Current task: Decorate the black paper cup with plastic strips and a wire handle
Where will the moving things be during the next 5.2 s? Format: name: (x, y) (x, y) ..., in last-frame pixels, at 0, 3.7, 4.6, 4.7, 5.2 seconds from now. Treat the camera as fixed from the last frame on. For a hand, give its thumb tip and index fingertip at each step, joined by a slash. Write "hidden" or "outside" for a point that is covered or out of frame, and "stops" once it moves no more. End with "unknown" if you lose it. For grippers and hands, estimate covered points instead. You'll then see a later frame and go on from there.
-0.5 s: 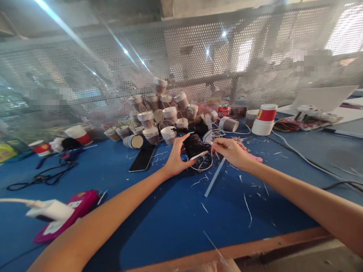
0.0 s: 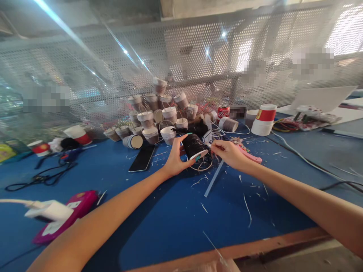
black yarn-wrapped paper cup: (195, 147) (182, 138) stops
pink hot glue gun: (247, 156) (234, 124) (221, 144) (221, 144) (223, 140)
black yarn strand: (210, 149) (197, 153) stops
left hand: (197, 160)/(190, 136) (188, 149)/(173, 131) (189, 150)/(176, 131) stops
right hand: (210, 147)/(215, 155) (228, 127)/(230, 130) (213, 152)/(218, 161) (213, 151)/(218, 161) (213, 149)/(220, 155)

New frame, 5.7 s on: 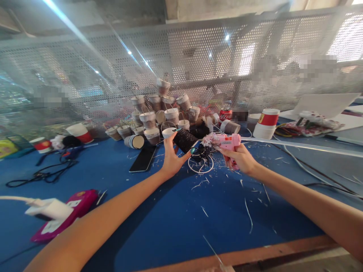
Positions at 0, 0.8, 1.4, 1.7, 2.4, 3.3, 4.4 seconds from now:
black yarn-wrapped paper cup: (185, 141) (186, 141) (192, 144) (193, 146) (197, 149) (195, 144) (197, 151)
pink hot glue gun: (227, 142) (241, 151) (254, 158) stops
black yarn strand: (200, 156) (200, 156) (208, 155) (213, 148) (214, 149) (211, 146) hidden
left hand: (192, 152)/(178, 133) (190, 152)/(178, 133) (195, 157)/(186, 136) (194, 160)/(189, 137) (197, 163)/(193, 139) (196, 158)/(186, 135) (200, 164)/(195, 138)
right hand: (217, 149)/(222, 154) (234, 152)/(238, 141) (206, 158)/(214, 167) (215, 146)/(220, 156) (215, 145)/(218, 155) (211, 153)/(208, 140) (210, 154)/(198, 141)

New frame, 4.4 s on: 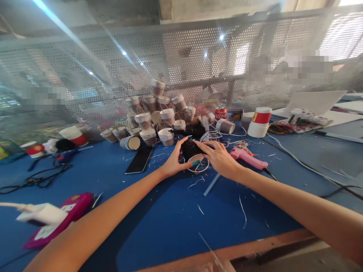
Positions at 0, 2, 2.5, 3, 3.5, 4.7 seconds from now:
black yarn-wrapped paper cup: (192, 151) (86, 107) (158, 119) (182, 144) stops
pink hot glue gun: (246, 157) (246, 157) (244, 157) (230, 138) (217, 148) (212, 154)
black yarn strand: hidden (172, 121) (154, 161) stops
left hand: (195, 164)/(190, 138) (91, 105)/(83, 103) (163, 128)/(148, 108) (186, 154)/(178, 134) (185, 152)/(176, 135) (185, 153)/(175, 136)
right hand: (205, 153)/(193, 141) (242, 130)/(238, 128) (237, 151)/(242, 145) (228, 144)/(231, 139) (212, 149)/(215, 160) (206, 158)/(204, 161)

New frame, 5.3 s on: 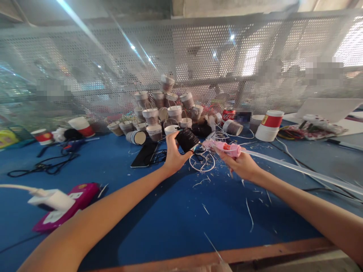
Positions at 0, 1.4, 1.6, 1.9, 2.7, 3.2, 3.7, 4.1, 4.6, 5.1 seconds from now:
black yarn-wrapped paper cup: (187, 141) (192, 131) (194, 132) (196, 134) (197, 145) (200, 143) stops
pink hot glue gun: (227, 150) (264, 156) stops
black yarn strand: (160, 156) (160, 156) (201, 150) (203, 153) (212, 148) (215, 148) stops
left hand: (192, 150)/(181, 133) (197, 143)/(185, 122) unknown
right hand: (217, 154)/(210, 153) (213, 161)/(207, 145) (213, 162)/(203, 148) (211, 160)/(204, 153) (219, 143)/(220, 151) (221, 141)/(223, 149) (218, 142)/(221, 152) (217, 143)/(219, 152) (218, 143)/(219, 152) (219, 143)/(219, 149)

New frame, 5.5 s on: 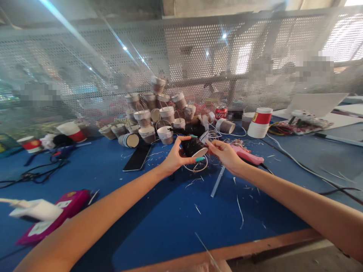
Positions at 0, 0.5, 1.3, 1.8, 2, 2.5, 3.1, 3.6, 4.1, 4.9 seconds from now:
black yarn-wrapped paper cup: (194, 147) (194, 146) (192, 146) (178, 141) (176, 139) (175, 137) (180, 140) stops
pink hot glue gun: (245, 155) (245, 155) (245, 155) (245, 155) (234, 152) (218, 137) (209, 145) (212, 145) (211, 147) (215, 144)
black yarn strand: (207, 146) (207, 146) (205, 147) (190, 159) stops
left hand: (198, 161)/(191, 140) (196, 160)/(191, 135) (198, 157)/(188, 137) (187, 152)/(174, 134) (185, 149)/(168, 133) (185, 149)/(167, 133) (188, 152)/(172, 136) stops
right hand: (207, 143)/(209, 151) (207, 144)/(210, 153) (205, 146)/(208, 154) (220, 148)/(226, 139) (231, 160)/(236, 146) (220, 141)/(222, 142) (212, 145)/(214, 154) (209, 146)/(214, 159) (207, 149)/(209, 158) (208, 148)/(210, 153)

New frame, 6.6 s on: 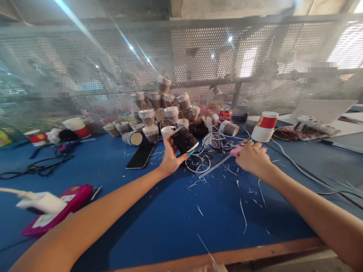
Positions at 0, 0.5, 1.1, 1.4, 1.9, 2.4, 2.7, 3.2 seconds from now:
black yarn-wrapped paper cup: (184, 141) (188, 142) (195, 148) (196, 148) (196, 148) (198, 146) (196, 144) (199, 146)
pink hot glue gun: (240, 152) (250, 157) stops
black yarn strand: (195, 159) (201, 155) (211, 151) (211, 151) (211, 151) (211, 148) (210, 151) hidden
left hand: (191, 155)/(176, 135) (192, 156)/(179, 136) (196, 161)/(190, 139) (196, 163)/(189, 141) (196, 164)/(189, 142) (198, 161)/(189, 142) (196, 158)/(186, 135) (201, 164)/(194, 135)
right hand: (242, 154)/(249, 146) (204, 162)/(203, 154) (213, 145)/(216, 156) (211, 148)/(216, 157) (209, 149)/(214, 158) (211, 146)/(215, 157) (215, 150)/(210, 139) (212, 154)/(204, 134)

